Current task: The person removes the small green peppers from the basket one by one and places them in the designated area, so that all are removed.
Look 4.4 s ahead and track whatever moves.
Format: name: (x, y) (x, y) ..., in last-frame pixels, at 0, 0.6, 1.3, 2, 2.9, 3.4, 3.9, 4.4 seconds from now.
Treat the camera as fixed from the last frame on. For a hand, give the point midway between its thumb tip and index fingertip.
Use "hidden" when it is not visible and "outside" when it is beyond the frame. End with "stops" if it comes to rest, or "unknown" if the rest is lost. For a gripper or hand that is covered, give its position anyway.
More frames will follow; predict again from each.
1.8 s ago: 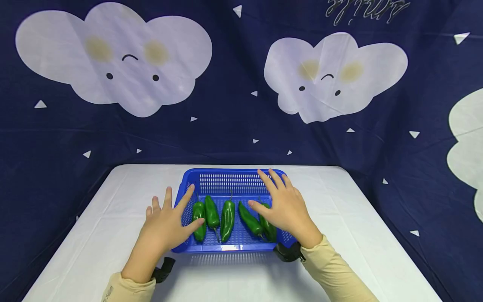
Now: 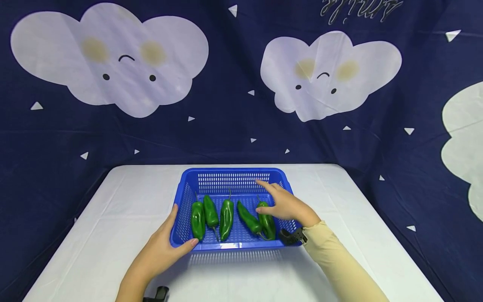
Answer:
small green pepper: (267, 222) (267, 222) (267, 222) (263, 218) (260, 216) (258, 208) (256, 198) (256, 190)
right hand: (257, 196) (256, 210) (255, 217) (253, 222) (252, 222) (249, 211) (244, 195) (244, 188)

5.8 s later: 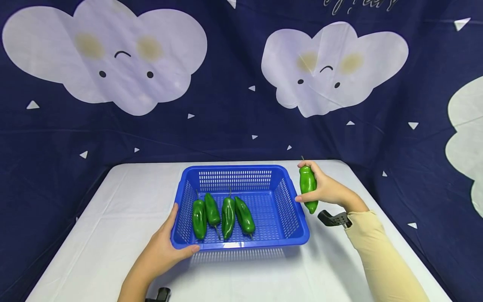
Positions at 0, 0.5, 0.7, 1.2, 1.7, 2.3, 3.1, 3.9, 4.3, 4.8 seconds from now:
small green pepper: (309, 188) (319, 191) (322, 193) (332, 196) (334, 201) (331, 207) (334, 214) stops
right hand: (299, 183) (310, 185) (313, 187) (322, 190) (325, 195) (320, 205) (323, 206) (288, 170) (263, 168) (238, 182)

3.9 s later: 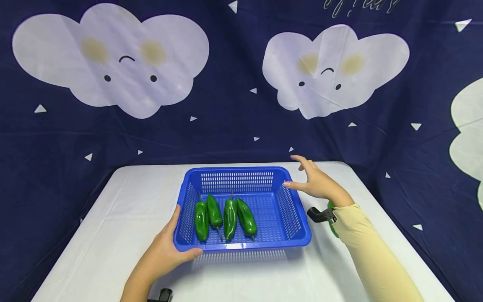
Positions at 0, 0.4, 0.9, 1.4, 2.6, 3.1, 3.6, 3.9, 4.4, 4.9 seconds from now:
right hand: (290, 171) (265, 169) (240, 183) (236, 204) (236, 214) (234, 215) (238, 212) (237, 210) (235, 214) (236, 215)

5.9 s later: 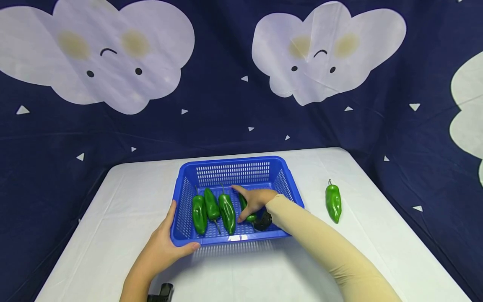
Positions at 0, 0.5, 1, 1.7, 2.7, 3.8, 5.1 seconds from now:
small green pepper: (247, 208) (248, 206) (247, 206) (247, 206) (247, 206) hidden (258, 186)

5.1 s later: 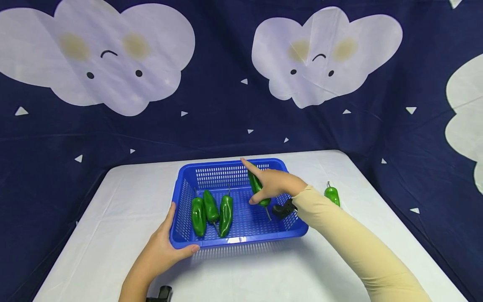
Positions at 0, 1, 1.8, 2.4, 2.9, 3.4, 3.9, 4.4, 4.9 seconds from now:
small green pepper: (258, 188) (311, 181) (312, 196) stops
right hand: (245, 181) (302, 170) (303, 189) (303, 192) (306, 184) (288, 155) (241, 173) (224, 196) (220, 211)

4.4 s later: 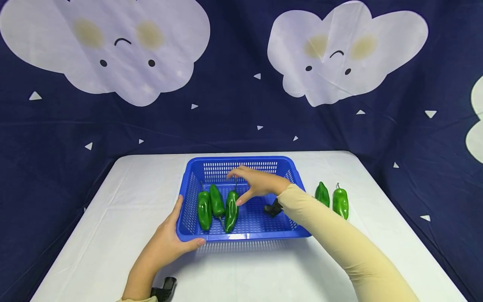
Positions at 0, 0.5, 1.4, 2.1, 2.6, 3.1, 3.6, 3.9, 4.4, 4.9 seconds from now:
right hand: (231, 192) (226, 206) (230, 213) (228, 210) stops

